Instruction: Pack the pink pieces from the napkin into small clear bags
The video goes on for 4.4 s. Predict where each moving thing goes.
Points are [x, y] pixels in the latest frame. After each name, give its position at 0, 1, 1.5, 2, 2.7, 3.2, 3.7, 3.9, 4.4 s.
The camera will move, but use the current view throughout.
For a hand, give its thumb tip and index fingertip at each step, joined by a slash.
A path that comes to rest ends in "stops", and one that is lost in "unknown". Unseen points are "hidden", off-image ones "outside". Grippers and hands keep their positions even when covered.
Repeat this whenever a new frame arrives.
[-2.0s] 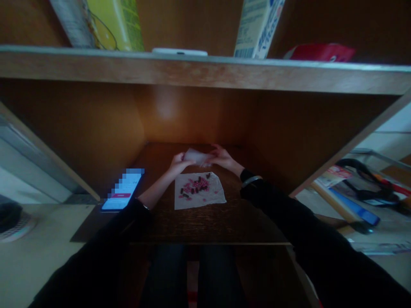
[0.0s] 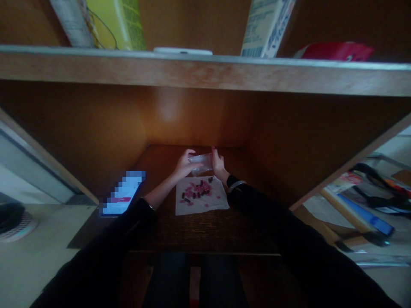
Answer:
stack of small clear bags: [200, 162] [198, 153] [201, 159] [202, 158] [206, 166] [208, 167] [201, 161] [189, 164] [167, 175]
right hand: [212, 146]/[209, 156] [197, 155]/[205, 146] [207, 162]/[208, 156] [213, 146]/[212, 155] [218, 141]/[221, 158] [216, 144]/[220, 161] [208, 146]/[208, 160] [194, 162]/[196, 163] [185, 169]/[187, 173]

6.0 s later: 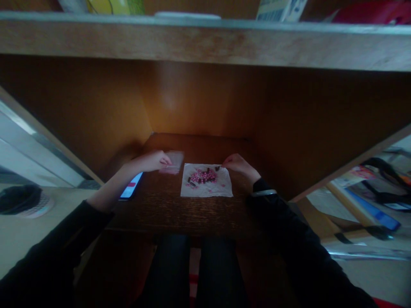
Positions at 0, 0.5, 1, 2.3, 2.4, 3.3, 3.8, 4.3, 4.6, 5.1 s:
single small clear bag: hidden hidden hidden [200, 167] [201, 167] [203, 165] [204, 164] [205, 155] [202, 151] [204, 163]
right hand: [223, 168]/[224, 169] [220, 161]/[224, 165] [210, 151]/[210, 162] [199, 164]/[199, 170] [199, 163]/[199, 170] [204, 159]/[204, 165] [203, 156]/[201, 166] [204, 158]/[201, 161] [205, 158]/[202, 162] [205, 162]/[202, 165]

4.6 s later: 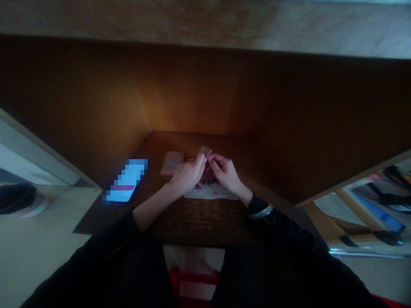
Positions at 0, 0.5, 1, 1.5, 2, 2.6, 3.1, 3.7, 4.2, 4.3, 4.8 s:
single small clear bag: [205, 152] [207, 164] [219, 154] [206, 156] [198, 154] [201, 158] [209, 172] [194, 167] [197, 172] [197, 172] [195, 167]
left hand: [204, 163]/[203, 165] [203, 163]/[202, 165] [200, 162]/[198, 162] [202, 164]/[197, 169] [204, 164]/[202, 167] [200, 166]/[206, 144] [218, 180]/[212, 157] [203, 168]/[203, 160] [209, 177]/[208, 165] [208, 175]/[208, 165] [205, 169]/[203, 163]
right hand: [208, 159]/[204, 163] [208, 164]/[205, 167] [211, 163]/[209, 165] [208, 165]/[205, 165] [207, 165]/[201, 160] [205, 166]/[202, 154] [216, 175]/[210, 164] [228, 189]/[225, 188] [216, 163]/[216, 161] [210, 163]/[208, 161] [216, 171]/[216, 171]

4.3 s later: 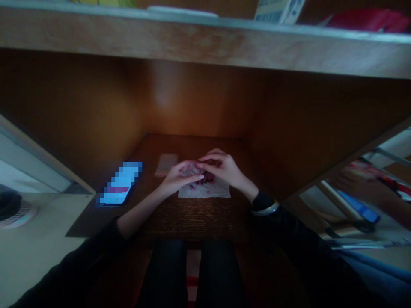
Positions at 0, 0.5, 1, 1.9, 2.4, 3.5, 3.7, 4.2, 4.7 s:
right hand: [202, 163]/[201, 161] [210, 171]/[209, 171] [211, 172]/[209, 172] [211, 173]/[209, 173] [210, 174]/[209, 174] [214, 179]/[213, 179] [214, 180]/[213, 180] [214, 157]/[212, 155] [213, 162]/[209, 159]

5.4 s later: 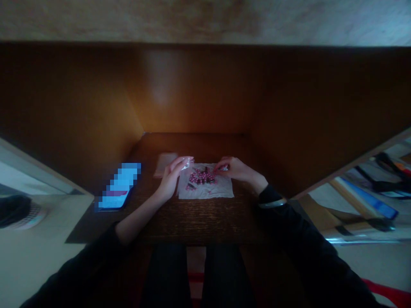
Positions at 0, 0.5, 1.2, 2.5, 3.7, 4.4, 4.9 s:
single small clear bag: [184, 166] [184, 166] [188, 168] [187, 170] [190, 172] [188, 168] [189, 168]
left hand: [187, 161]/[192, 159] [187, 162]/[194, 160] [200, 172]/[198, 162] [199, 173]/[198, 162] [202, 178]/[200, 167] [198, 173]/[194, 155] [199, 179]/[193, 155]
right hand: [216, 172]/[213, 173] [216, 174]/[213, 173] [207, 161]/[206, 161] [212, 195]/[209, 195] [200, 173]/[198, 170] [203, 176]/[205, 176] [211, 188]/[209, 186]

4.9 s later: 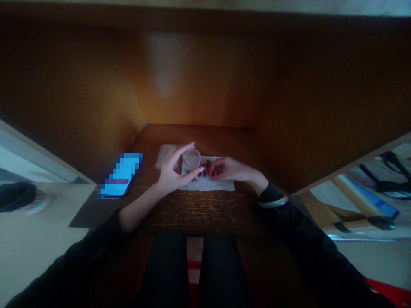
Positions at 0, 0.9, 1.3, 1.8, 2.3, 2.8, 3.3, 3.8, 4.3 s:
single small clear bag: [191, 159] [184, 155] [182, 152] [184, 156] [184, 156] [191, 165] [194, 169] [193, 168] [191, 163]
left hand: [201, 170]/[195, 146] [195, 158]/[191, 141] [194, 160]/[188, 138] [192, 153]/[192, 144] [194, 155]/[195, 146] [197, 161]/[199, 149] [199, 168]/[205, 156] [196, 164]/[203, 153] [186, 148]/[199, 151]
right hand: [212, 181]/[210, 178] [212, 182]/[211, 181] [208, 181]/[208, 181] [209, 179]/[205, 179] [208, 180]/[208, 180] [208, 171]/[205, 170] [206, 156]/[204, 154] [212, 149]/[211, 153] [213, 180]/[211, 178]

